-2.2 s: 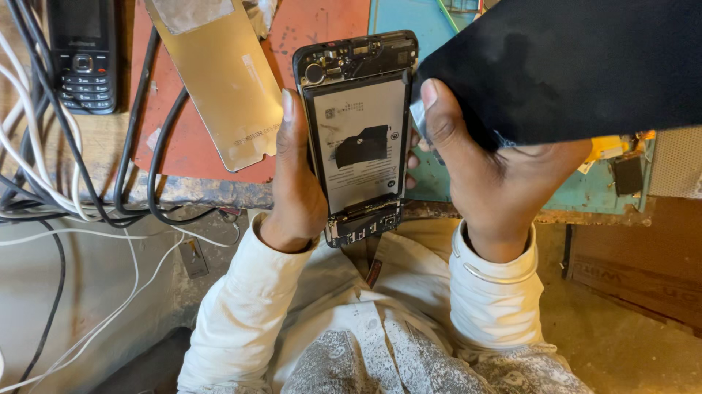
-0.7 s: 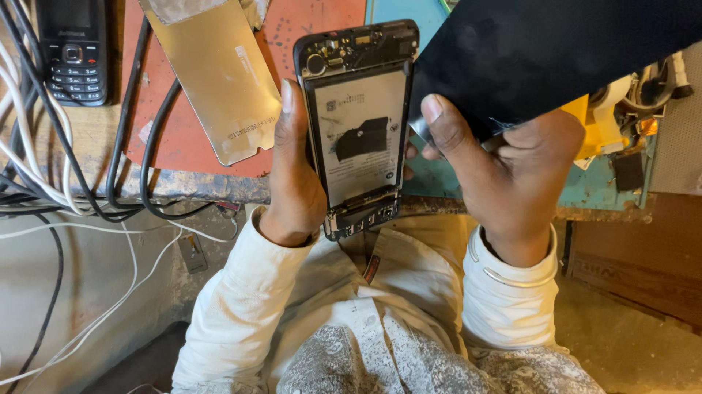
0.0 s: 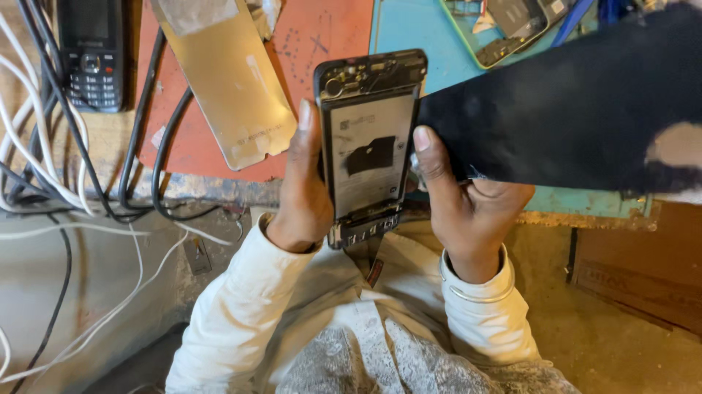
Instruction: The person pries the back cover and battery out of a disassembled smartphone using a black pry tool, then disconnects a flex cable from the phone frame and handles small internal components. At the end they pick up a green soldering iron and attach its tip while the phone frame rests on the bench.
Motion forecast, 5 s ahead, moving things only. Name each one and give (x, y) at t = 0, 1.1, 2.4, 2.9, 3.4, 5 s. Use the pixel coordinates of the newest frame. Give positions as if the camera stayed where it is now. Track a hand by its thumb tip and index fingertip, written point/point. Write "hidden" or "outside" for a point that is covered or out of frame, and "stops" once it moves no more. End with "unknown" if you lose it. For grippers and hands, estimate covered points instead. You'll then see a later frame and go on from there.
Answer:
opened smartphone with exposed battery: (369, 150) (365, 145) (301, 125) (298, 115) (318, 119) (318, 121)
black flexible pry sheet: (565, 115) (576, 107) (349, 40) stops
left hand: (297, 109)/(379, 92) (287, 100)/(389, 94) (201, 124)/(282, 58) (202, 122)/(280, 57) (219, 93)/(321, 65) (217, 96)/(325, 72)
right hand: (427, 127)/(428, 140) (437, 129)/(444, 127) outside outside unknown

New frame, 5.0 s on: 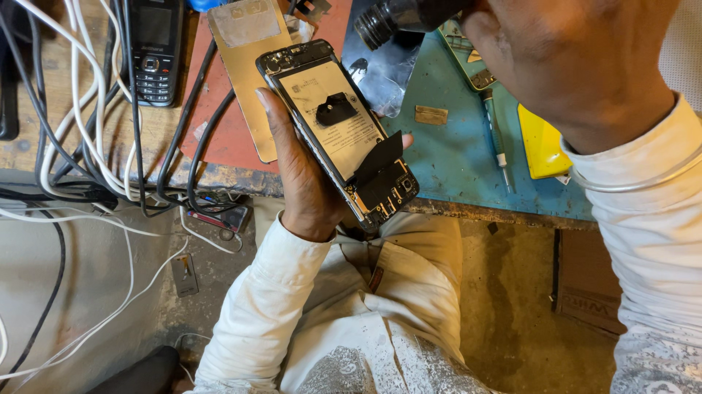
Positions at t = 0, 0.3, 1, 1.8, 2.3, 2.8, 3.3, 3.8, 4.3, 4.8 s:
opened smartphone with exposed battery: (338, 129) (332, 134) (333, 138) (376, 156) (382, 149) (381, 151) (392, 149) (383, 164) (357, 154) (347, 156)
black flexible pry sheet: (382, 63) (382, 63) (382, 63) (479, 60) (518, 67) (538, 82) (548, 95) (521, 102) (497, 127) (483, 135)
left hand: (254, 102)/(346, 88) (248, 107)/(337, 86) (247, 113)/(326, 79) (317, 93)/(396, 94) (342, 79)/(408, 99) (339, 79)/(415, 105) (355, 78)/(410, 88) (368, 64)/(395, 66) (236, 152)/(317, 63) (295, 159)/(324, 55)

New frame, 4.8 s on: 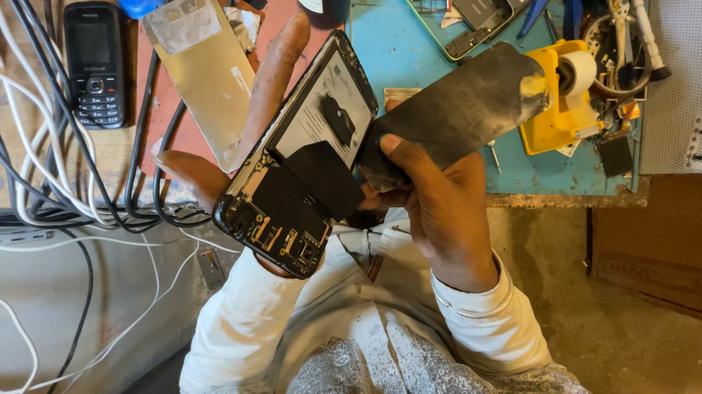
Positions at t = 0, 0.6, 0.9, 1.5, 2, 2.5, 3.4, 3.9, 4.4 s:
opened smartphone with exposed battery: (302, 159) (341, 147) (347, 146) (361, 154) (368, 154) (361, 158) (362, 161) (362, 166) (370, 178)
black flexible pry sheet: (455, 115) (522, 67) (518, 60) (495, 96) (543, 89) (429, 164) (529, 69) (531, 112) (538, 139)
left hand: (235, 174)/(263, 49) (282, 152)/(354, 109) (260, 99)/(342, 56) (288, 101)/(364, 66) (306, 109)/(371, 77) (298, 76)/(388, 75) (293, 92)/(381, 80) (292, 94)/(384, 86) (312, 94)/(405, 100)
right hand: (395, 140)/(388, 124) (414, 120)/(417, 98) (409, 106)/(419, 114) (419, 107)/(432, 99) (427, 121)/(432, 123) (417, 131)/(431, 114) (412, 120)/(424, 115) (424, 134)/(437, 124) (422, 137)/(435, 124)

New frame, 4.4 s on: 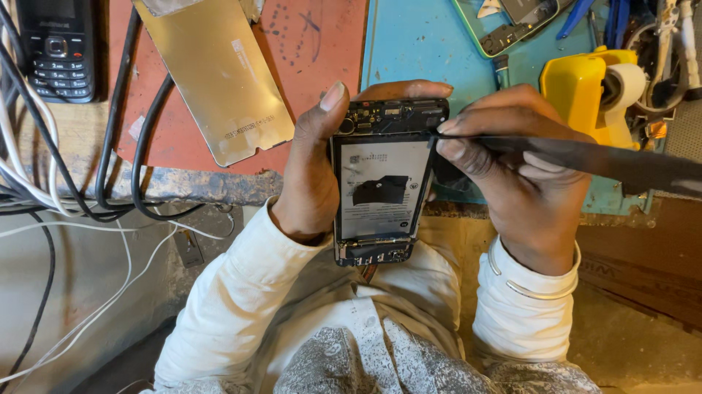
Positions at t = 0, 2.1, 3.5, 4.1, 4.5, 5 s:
opened smartphone with exposed battery: (384, 183) (404, 120) (437, 78) (442, 111) (403, 158) (399, 169)
black flexible pry sheet: (570, 156) (628, 38) (689, 56) (701, 78) (661, 150) (602, 126)
left hand: (329, 84)/(428, 97) (532, 59)/(554, 11) (350, 69)/outside outside/(482, 67) (345, 32)/(468, 85) (362, 67)/(447, 95)
right hand: (444, 140)/(460, 128) (525, 92)/(553, 69) (560, 99)/(586, 84) (616, 104)/(666, 71) (524, 105)/(540, 98) (508, 108)/(522, 102)

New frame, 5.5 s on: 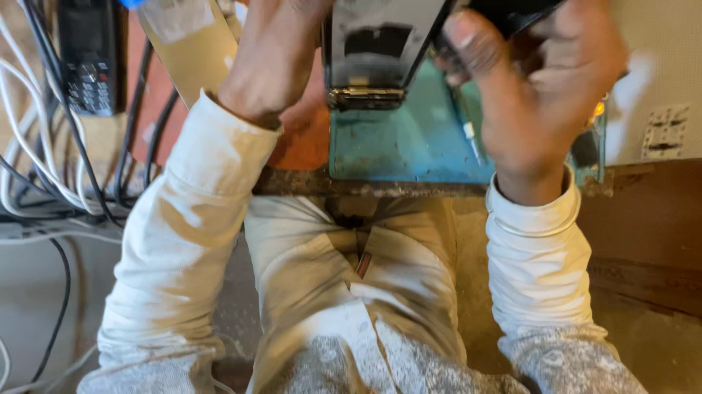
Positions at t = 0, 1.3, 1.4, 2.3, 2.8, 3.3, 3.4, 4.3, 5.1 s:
opened smartphone with exposed battery: (378, 38) (362, 68) (372, 87) (387, 78) (395, 198) (392, 222) (392, 232) (395, 247) (404, 278)
black flexible pry sheet: (505, 16) (471, 53) (511, 12) outside (585, 184) (587, 188) (575, 195) (532, 147) (578, 193)
right hand: (454, 38)/(475, 36) (438, 65)/(455, 73) (437, 71)/(456, 57) (482, 25)/(505, 14) (460, 170)/(481, 135) (472, 175)/(488, 155) (470, 176)/(486, 156) (448, 169)/(455, 158) (482, 202)/(489, 183)

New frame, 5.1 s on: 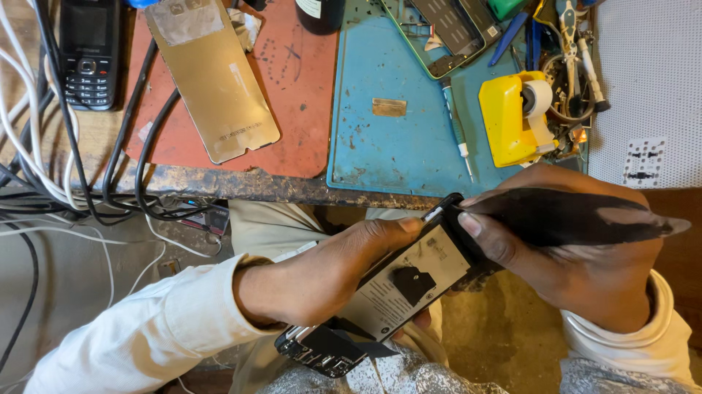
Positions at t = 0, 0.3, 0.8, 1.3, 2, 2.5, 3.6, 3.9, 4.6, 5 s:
opened smartphone with exposed battery: (395, 290) (403, 297) (424, 300) (425, 304) (432, 322) (427, 316) (420, 323) (416, 331) (366, 151) (346, 178)
black flexible pry sheet: (565, 217) (577, 248) (593, 234) (592, 297) (605, 313) (603, 293) (585, 303) (570, 305) (522, 145) (501, 178)
left hand: (407, 223)/(443, 273) (410, 239)/(439, 288) (381, 303)/(413, 259) (393, 318)/(432, 261) (396, 338)/(436, 289) (385, 335)/(427, 283) (404, 333)/(438, 272) (402, 331)/(430, 280) (239, 116)/(298, 126) (241, 109)/(283, 142)
right hand: (474, 220)/(482, 202) (493, 246)/(504, 205) (499, 271)/(487, 225) (533, 309)/(475, 238) (555, 339)/(503, 277) (525, 300)/(496, 262) (517, 304)/(479, 249) (478, 297)/(443, 245) (487, 151)/(482, 163) (453, 168)/(470, 155)

